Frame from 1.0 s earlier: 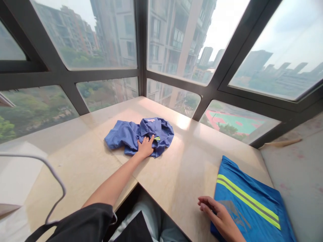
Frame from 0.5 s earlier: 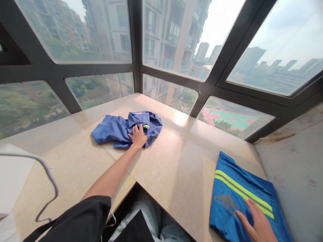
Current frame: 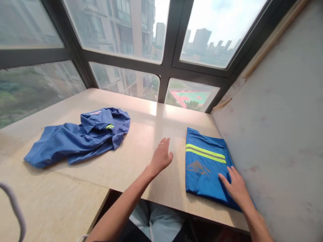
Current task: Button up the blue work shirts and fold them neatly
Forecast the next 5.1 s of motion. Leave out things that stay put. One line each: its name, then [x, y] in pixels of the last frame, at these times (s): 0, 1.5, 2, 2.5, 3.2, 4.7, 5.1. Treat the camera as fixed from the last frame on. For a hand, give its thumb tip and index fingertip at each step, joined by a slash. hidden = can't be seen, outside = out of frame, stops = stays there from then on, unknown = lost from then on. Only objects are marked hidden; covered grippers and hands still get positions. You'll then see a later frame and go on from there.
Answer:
bright blue work shirt with yellow stripes: [208, 167] [210, 161] [195, 160] [193, 145] [191, 143] [175, 146] [174, 146]
left hand: [170, 152]/[169, 139] [162, 149]/[171, 150] [171, 168]/[166, 166] [158, 164]/[156, 160] [171, 165]/[175, 170] [166, 181]/[168, 174] [164, 180]/[169, 175]
right hand: [220, 174]/[225, 167] [177, 174]/[173, 171] [205, 144]/[207, 142] [210, 105]/[213, 107] [176, 185]/[173, 178] [171, 177]/[169, 170] [169, 175]/[166, 179]

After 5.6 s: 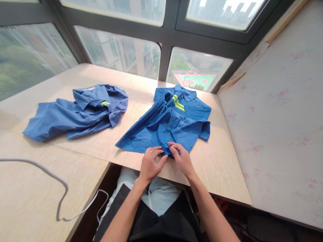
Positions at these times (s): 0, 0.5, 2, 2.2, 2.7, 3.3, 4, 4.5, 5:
bright blue work shirt with yellow stripes: [170, 122] [170, 123] [171, 122] [171, 122] [170, 128] stops
left hand: [166, 156]/[166, 152] [165, 151]/[166, 149] [166, 148]/[170, 148] [165, 149]/[169, 148] [154, 160]/[156, 166] [171, 144]/[175, 140] [169, 140]/[172, 141] [170, 140]/[171, 139] [170, 139]/[174, 137]
right hand: [171, 148]/[169, 150] [169, 146]/[167, 148] [173, 146]/[171, 149] [173, 146]/[171, 150] [197, 144]/[194, 145] [178, 147]/[174, 145] [175, 139]/[173, 140] [175, 140]/[172, 141] [176, 141]/[173, 143]

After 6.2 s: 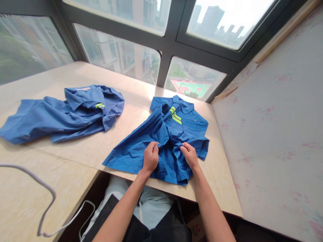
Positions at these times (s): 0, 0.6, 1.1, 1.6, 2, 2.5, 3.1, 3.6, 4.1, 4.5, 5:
left hand: [158, 145]/[161, 147] [164, 147]/[161, 139] [166, 139]/[169, 135] [165, 139]/[168, 136] [165, 139]/[169, 136] [166, 139]/[169, 138] stops
right hand: [180, 146]/[180, 149] [186, 147]/[190, 155] [183, 149]/[187, 155] [180, 147]/[171, 140] [169, 140]/[166, 137] [171, 141]/[168, 138] [169, 142]/[168, 137] [171, 141]/[167, 138] [172, 141]/[169, 140] stops

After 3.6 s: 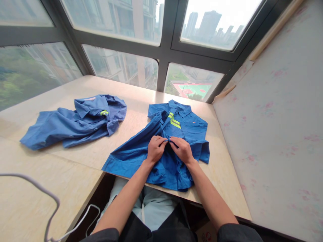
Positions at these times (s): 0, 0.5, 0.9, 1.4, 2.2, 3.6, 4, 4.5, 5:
bright blue work shirt with yellow stripes: [166, 145] [166, 145] [166, 145] [165, 146] [166, 148] [165, 153] stops
left hand: [167, 141]/[169, 140] [167, 141]/[170, 141] [168, 141]/[170, 141] [167, 141]/[170, 141] [148, 136]/[148, 143] [166, 138]/[170, 138] [165, 138]/[169, 137] [169, 140]/[171, 139] [156, 134]/[156, 133]
right hand: [171, 143]/[167, 140] [172, 142]/[169, 141] [173, 141]/[170, 142] [172, 141]/[170, 141] [192, 134]/[189, 134] [172, 140]/[168, 139] [171, 140]/[168, 140] [172, 140]/[170, 140] [184, 135]/[183, 136]

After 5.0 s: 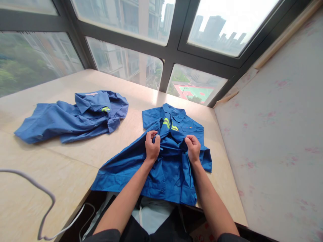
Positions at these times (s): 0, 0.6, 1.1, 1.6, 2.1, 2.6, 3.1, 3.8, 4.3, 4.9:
bright blue work shirt with yellow stripes: [164, 155] [163, 158] [164, 158] [163, 158] [162, 157] [163, 156] [164, 159] [163, 161] stops
left hand: [158, 135]/[158, 133] [161, 141]/[169, 139] [168, 141]/[168, 134] [164, 136]/[169, 134] [166, 134]/[169, 134] [157, 128]/[160, 129] [166, 133]/[163, 127] [158, 134]/[166, 131] [168, 133]/[167, 129] [161, 131]/[166, 132]
right hand: [186, 138]/[185, 138] [188, 141]/[189, 144] [177, 142]/[168, 141] [175, 136]/[171, 134] [176, 133]/[172, 132] [187, 131]/[186, 132] [194, 132]/[189, 131] [173, 129]/[168, 128] stops

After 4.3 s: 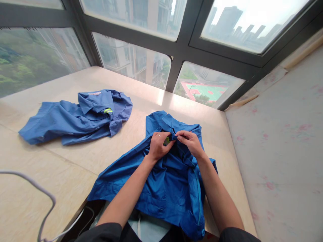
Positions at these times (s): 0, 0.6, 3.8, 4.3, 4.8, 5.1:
purplish-blue work shirt: [81, 118] [81, 118] [81, 118] [81, 118] [76, 108] [37, 80]
bright blue work shirt with yellow stripes: [166, 172] [166, 174] [60, 114] [74, 140] [77, 138] [49, 112]
left hand: [174, 141]/[172, 135] [166, 138]/[171, 139] [44, 52]/[45, 41] [105, 131]/[95, 109] [87, 113]/[88, 102] [50, 78]/[36, 62]

